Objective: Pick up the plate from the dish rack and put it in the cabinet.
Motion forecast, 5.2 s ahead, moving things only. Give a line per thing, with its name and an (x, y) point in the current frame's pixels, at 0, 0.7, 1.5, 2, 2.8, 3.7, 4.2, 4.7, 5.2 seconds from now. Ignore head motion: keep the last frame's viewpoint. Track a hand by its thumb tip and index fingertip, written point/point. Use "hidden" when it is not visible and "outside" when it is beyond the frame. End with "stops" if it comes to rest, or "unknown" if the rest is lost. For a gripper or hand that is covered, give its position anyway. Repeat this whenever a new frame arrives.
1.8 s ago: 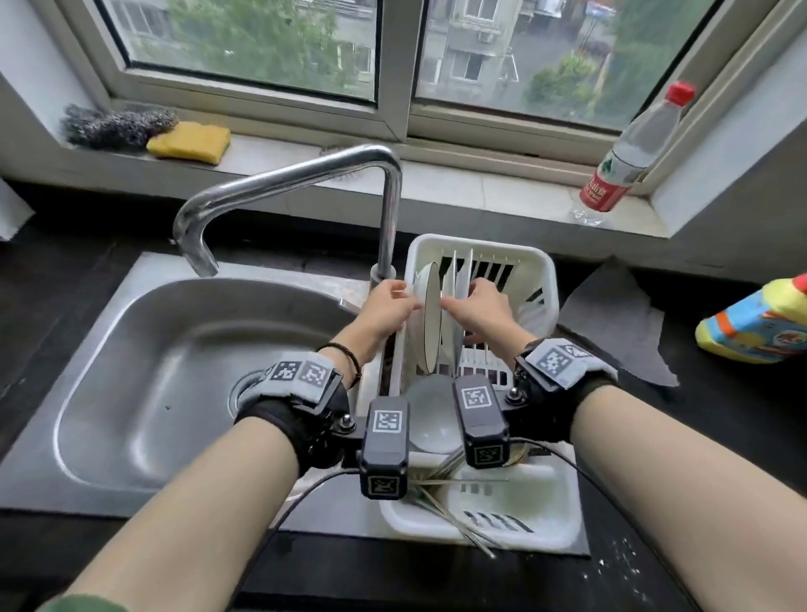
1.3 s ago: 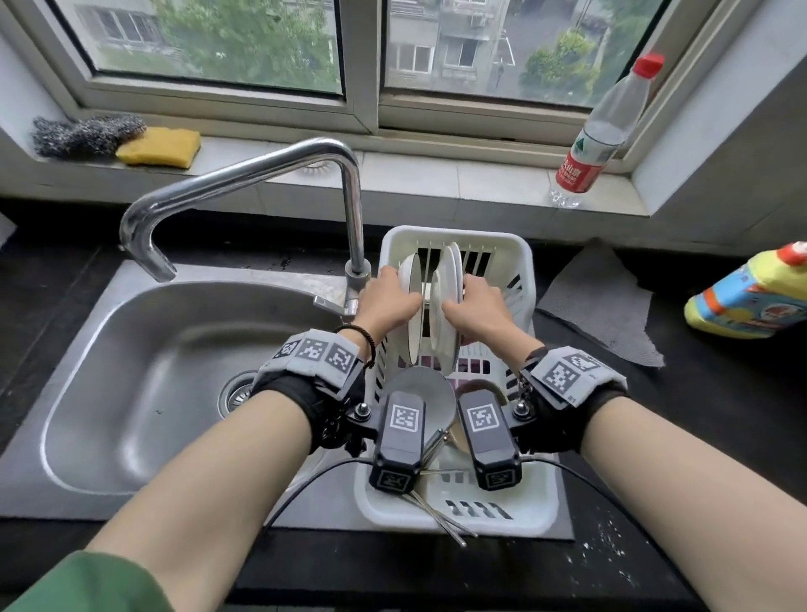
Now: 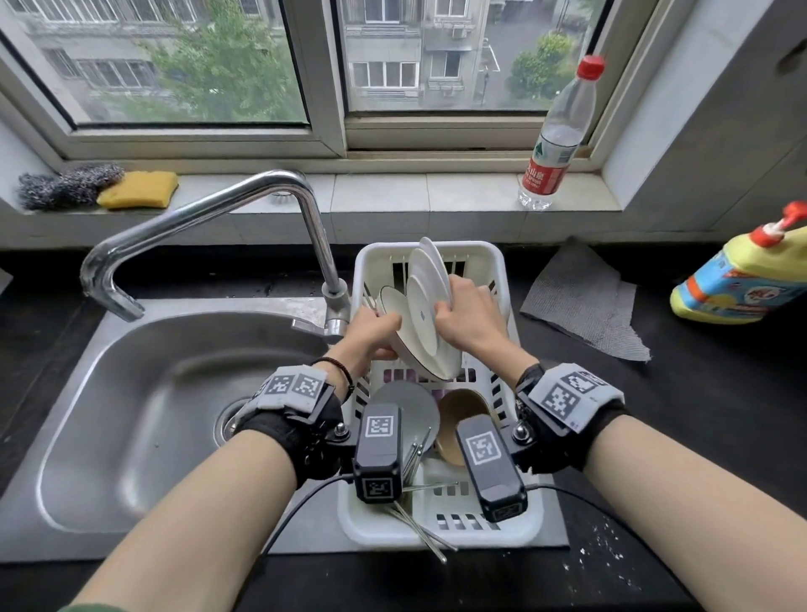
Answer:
stack of blue-and-white plates: (422, 315) (410, 323) (414, 330) (426, 311) outside hidden hidden hidden hidden
left hand: (397, 328)/(405, 325) (409, 305)/(419, 327) (387, 339)/(394, 326) (387, 321)/(399, 304) outside unknown
right hand: (442, 305)/(440, 302) (423, 327)/(422, 329) (430, 316)/(433, 306) (476, 302)/(453, 308) outside unknown

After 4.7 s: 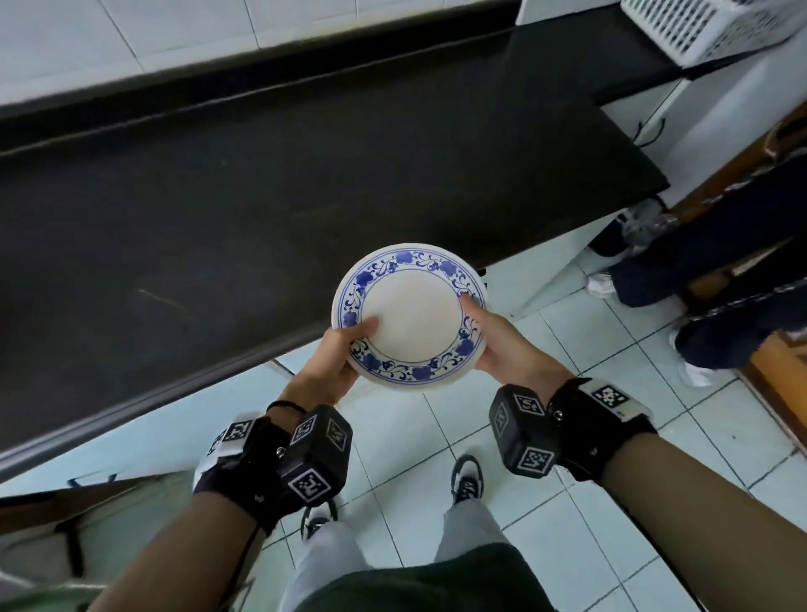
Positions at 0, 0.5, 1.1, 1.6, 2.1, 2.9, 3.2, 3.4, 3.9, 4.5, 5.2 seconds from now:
stack of blue-and-white plates: (410, 315) (428, 291) (384, 296) (382, 313) (455, 379) (326, 552) (327, 555) (378, 505) (461, 344) (435, 279) (455, 284)
pale cabinet door with black handle: (378, 394) (378, 394) (457, 326) (452, 357) (442, 443) (374, 546) (366, 550) (366, 549) (305, 436) stops
pale cabinet door with black handle: (542, 271) (542, 271) (542, 271) (542, 271) (542, 271) (542, 271) (542, 271) (542, 271) (542, 271) (542, 271) (566, 282)
left hand: (379, 324)/(384, 309) (406, 309)/(404, 295) (360, 317)/(362, 303) (361, 340)/(360, 324) (434, 408)/(434, 391) (303, 599)/(302, 574) (304, 595)/(309, 578) (354, 539)/(359, 526) (440, 373)/(439, 356) (424, 310)/(418, 295) (438, 315)/(436, 299)
right hand: (458, 296)/(439, 303) (519, 282)/(507, 285) (478, 295)/(481, 268) (487, 322)/(496, 323) (500, 443)/(499, 430) outside outside/(383, 610) (438, 549)/(434, 546) (536, 378)/(537, 380) (487, 312)/(484, 301) (501, 350)/(519, 337)

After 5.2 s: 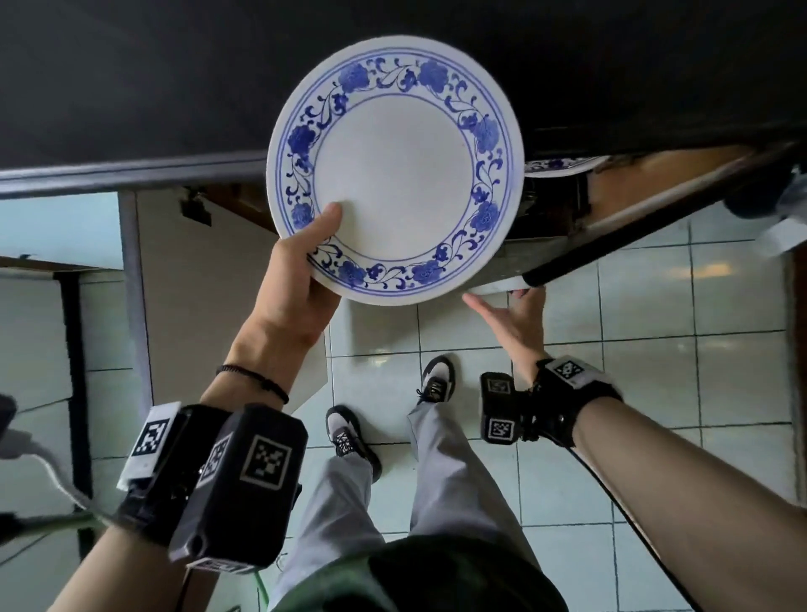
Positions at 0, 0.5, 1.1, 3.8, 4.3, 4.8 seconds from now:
stack of blue-and-white plates: (395, 170) (502, 248) (669, 374) (374, 140) (378, 130) (363, 171)
pale cabinet door with black handle: (630, 233) (645, 254) (694, 303) (535, 311) stops
left hand: (343, 212)/(355, 186) (415, 246)/(429, 222) (539, 317)/(558, 298) (344, 122)/(327, 109) unknown
right hand: (469, 293)/(510, 285) (543, 333)/(555, 343) (687, 424)/(664, 425) (423, 113)/(438, 111) (426, 116)/(448, 109) (422, 166)/(423, 157)

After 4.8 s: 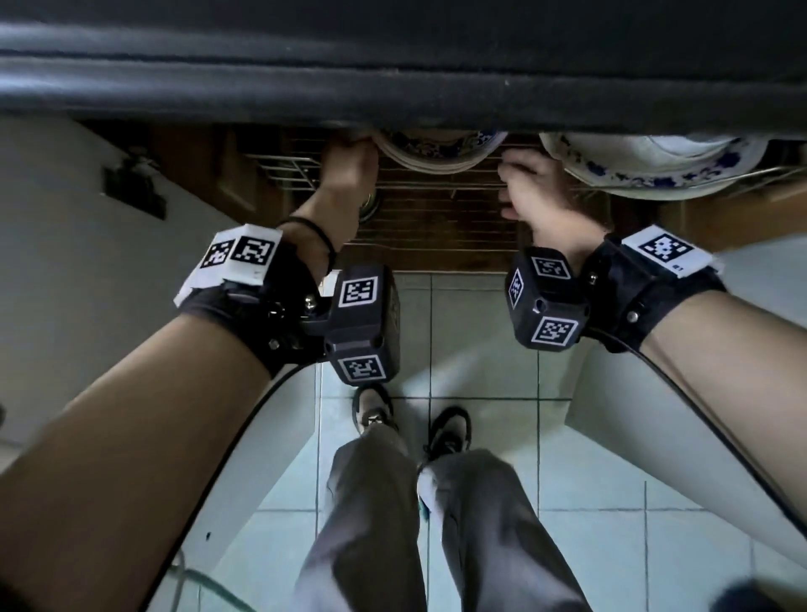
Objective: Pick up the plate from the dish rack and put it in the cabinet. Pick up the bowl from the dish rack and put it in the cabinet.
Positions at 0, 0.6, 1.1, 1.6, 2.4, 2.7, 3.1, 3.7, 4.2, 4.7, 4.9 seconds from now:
left hand: (380, 142)/(392, 142) (200, 323)/(207, 314) unknown
right hand: (498, 163)/(495, 153) (424, 283)/(386, 327) unknown

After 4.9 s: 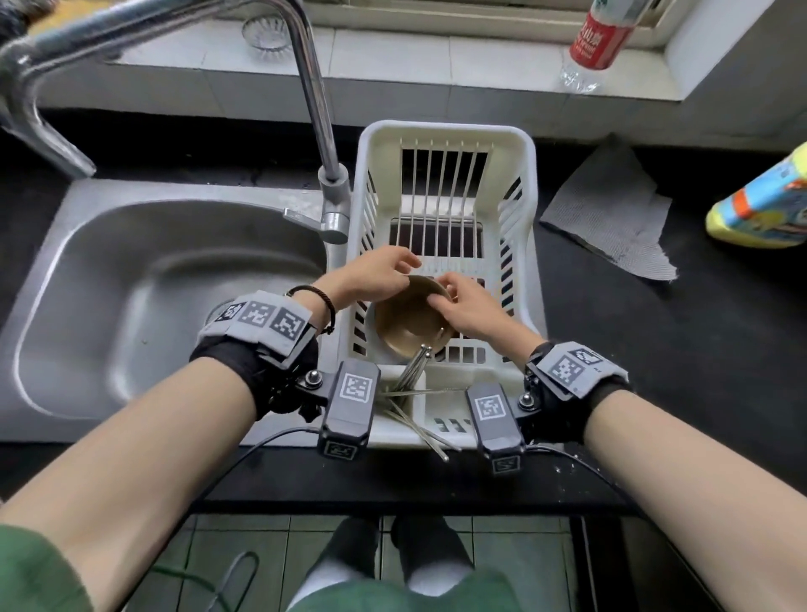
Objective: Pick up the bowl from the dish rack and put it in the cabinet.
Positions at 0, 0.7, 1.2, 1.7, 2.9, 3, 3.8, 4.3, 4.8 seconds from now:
brown bowl: (412, 317) (410, 322) (478, 270) (539, 288) outside outside hidden outside outside
white bowl: (382, 331) (398, 333) (472, 275) (531, 299) outside outside outside outside outside
left hand: (411, 279)/(419, 263) (392, 297)/(403, 290) (475, 240)/(476, 240) (510, 271)/(520, 262) outside outside outside outside outside
right hand: (429, 293)/(432, 284) (443, 332)/(437, 342) (502, 287)/(490, 289) (569, 311)/(545, 317) outside unknown

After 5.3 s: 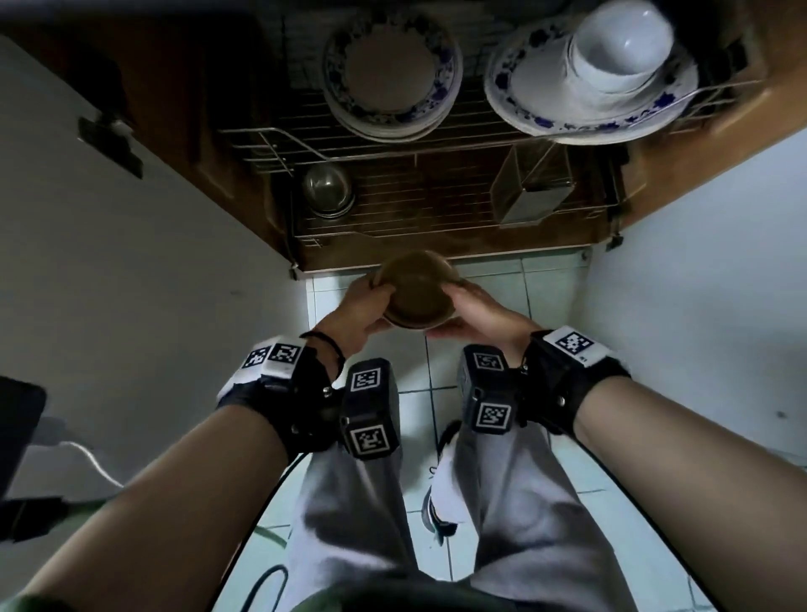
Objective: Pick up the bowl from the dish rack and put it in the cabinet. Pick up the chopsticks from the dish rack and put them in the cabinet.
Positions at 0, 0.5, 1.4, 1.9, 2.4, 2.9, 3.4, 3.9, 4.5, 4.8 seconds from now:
brown bowl: (417, 288) (396, 231) (397, 194) (396, 191) (397, 188) (397, 188) hidden hidden hidden hidden
white bowl: (417, 324) (397, 254) (397, 212) (396, 208) (400, 210) (400, 210) hidden hidden hidden hidden
left hand: (393, 286)/(395, 275) (379, 225)/(378, 220) (382, 199)/(384, 188) (381, 199)/(387, 195) (391, 235)/(399, 236) (374, 277)/(393, 271) unknown
right hand: (436, 283)/(431, 288) (402, 233)/(404, 234) (403, 198)/(403, 197) (401, 194)/(401, 197) (437, 241)/(432, 232) (447, 269)/(429, 288) unknown

